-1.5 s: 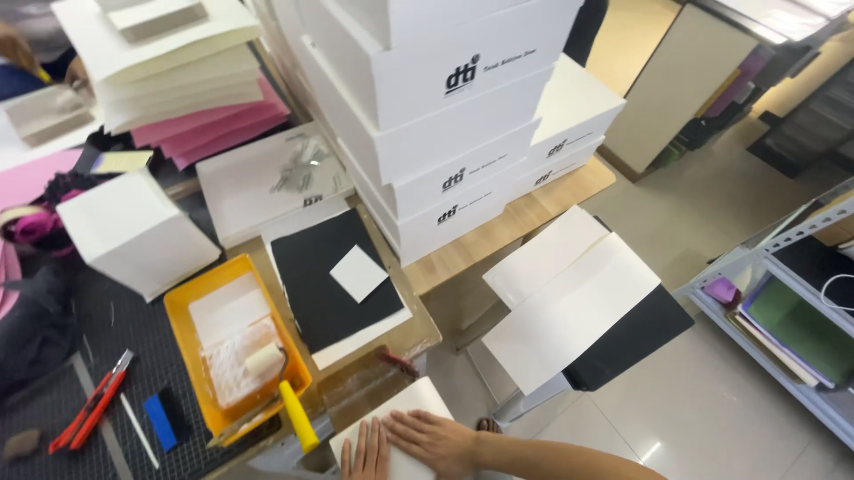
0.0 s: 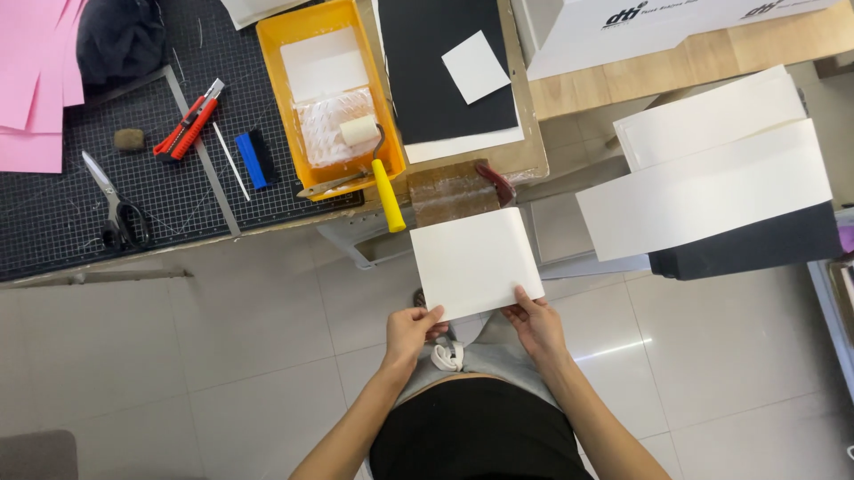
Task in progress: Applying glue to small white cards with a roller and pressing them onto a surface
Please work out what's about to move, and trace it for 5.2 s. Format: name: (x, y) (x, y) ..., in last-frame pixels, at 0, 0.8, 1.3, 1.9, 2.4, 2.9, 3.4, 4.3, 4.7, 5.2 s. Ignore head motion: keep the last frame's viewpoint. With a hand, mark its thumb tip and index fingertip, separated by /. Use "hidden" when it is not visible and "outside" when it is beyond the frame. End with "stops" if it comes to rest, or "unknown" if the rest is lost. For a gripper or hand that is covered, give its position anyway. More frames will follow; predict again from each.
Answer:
blue scraper: (254, 159) (254, 159) (254, 159) (251, 143) (477, 270) (426, 247) (453, 249) (441, 264) (442, 286) (544, 285)
left hand: (442, 308)/(440, 318) (442, 305)/(409, 308) (443, 270)/(422, 248) (273, 163)/(241, 163) (430, 284)/(414, 269) (426, 274)/(428, 270) (428, 269)/(421, 262) (430, 265)/(424, 263) (428, 266)/(422, 264) (426, 269)/(408, 244)
right hand: (518, 286)/(515, 290) (516, 290)/(516, 326) (452, 289)/(441, 252) (454, 265)/(441, 250) (476, 282)/(484, 258) (432, 256)/(421, 235) (461, 254)/(459, 235) (465, 271)/(469, 253) (457, 294)/(461, 278) (526, 287)/(543, 273)

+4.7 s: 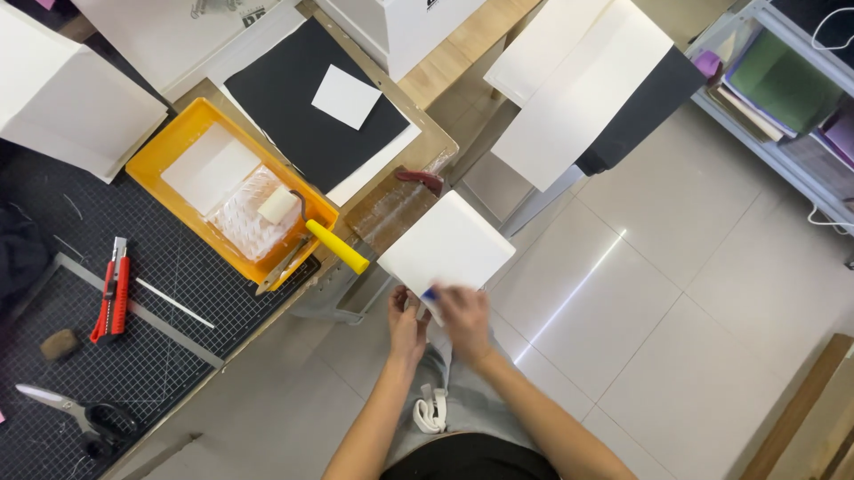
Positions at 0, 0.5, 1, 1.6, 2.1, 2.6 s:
blue scraper: (432, 295) (514, 241) (423, 229) (414, 290) hidden hidden
left hand: (411, 286)/(405, 287) (410, 289)/(383, 278) (423, 275)/(383, 269) (399, 280)/(380, 261) (408, 281)/(395, 260) (405, 281)/(396, 261)
right hand: (449, 293)/(444, 279) (501, 252)/(507, 232) (430, 226)/(413, 220) (423, 287)/(405, 281) (425, 312)/(407, 309) (411, 304)/(392, 299)

